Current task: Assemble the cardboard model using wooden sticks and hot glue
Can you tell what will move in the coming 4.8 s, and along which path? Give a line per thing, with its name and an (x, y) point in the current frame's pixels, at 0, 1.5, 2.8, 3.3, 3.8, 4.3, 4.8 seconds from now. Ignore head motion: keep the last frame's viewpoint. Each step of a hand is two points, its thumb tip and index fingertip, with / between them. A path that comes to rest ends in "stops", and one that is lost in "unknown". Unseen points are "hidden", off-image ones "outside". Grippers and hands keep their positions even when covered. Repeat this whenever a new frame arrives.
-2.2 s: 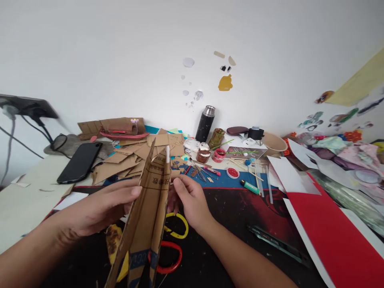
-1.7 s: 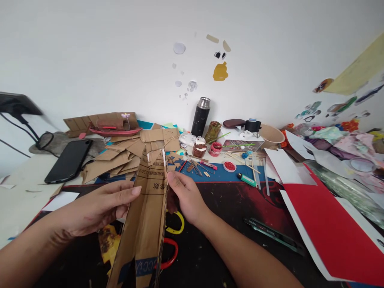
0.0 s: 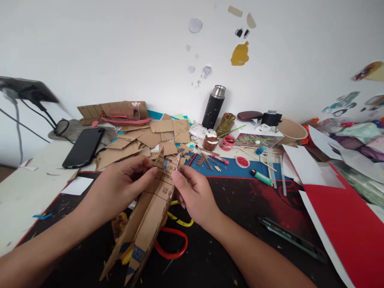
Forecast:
cardboard boat hull model: (148, 216) (138, 224) (137, 226) stops
left hand: (158, 169)/(153, 178) (159, 174)/(152, 184) (159, 176)/(151, 187) (161, 177)/(155, 187) (161, 177)/(157, 189) (160, 175)/(151, 189) (160, 176)/(151, 188)
right hand: (172, 169)/(165, 178) (164, 177)/(165, 187) (164, 179)/(165, 186) (163, 179)/(165, 187) (164, 180)/(169, 189) (164, 181)/(174, 191) (165, 181)/(173, 192)

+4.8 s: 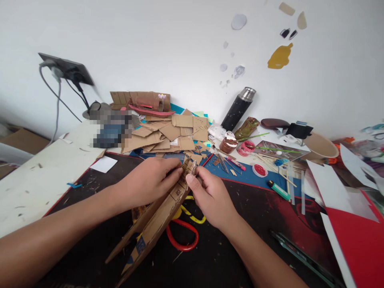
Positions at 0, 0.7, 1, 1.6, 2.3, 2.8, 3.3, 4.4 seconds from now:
cardboard boat hull model: (157, 214) (160, 217) (160, 217) (162, 217) (162, 221) (163, 224) stops

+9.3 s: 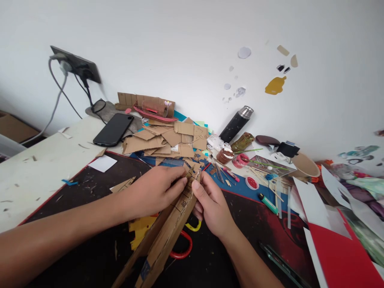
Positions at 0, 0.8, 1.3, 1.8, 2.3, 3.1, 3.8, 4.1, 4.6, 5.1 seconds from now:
left hand: (188, 179)/(177, 189) (190, 179)/(178, 191) (190, 179)/(179, 192) (190, 179)/(180, 192) (189, 179)/(182, 193) stops

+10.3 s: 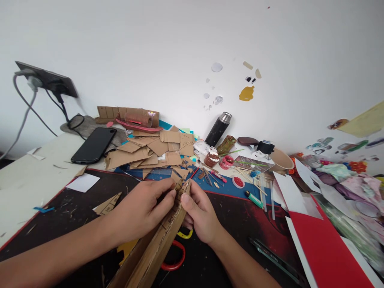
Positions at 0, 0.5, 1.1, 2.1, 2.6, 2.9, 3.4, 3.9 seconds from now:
cardboard boat hull model: (151, 244) (151, 244) (150, 244) (147, 239) stops

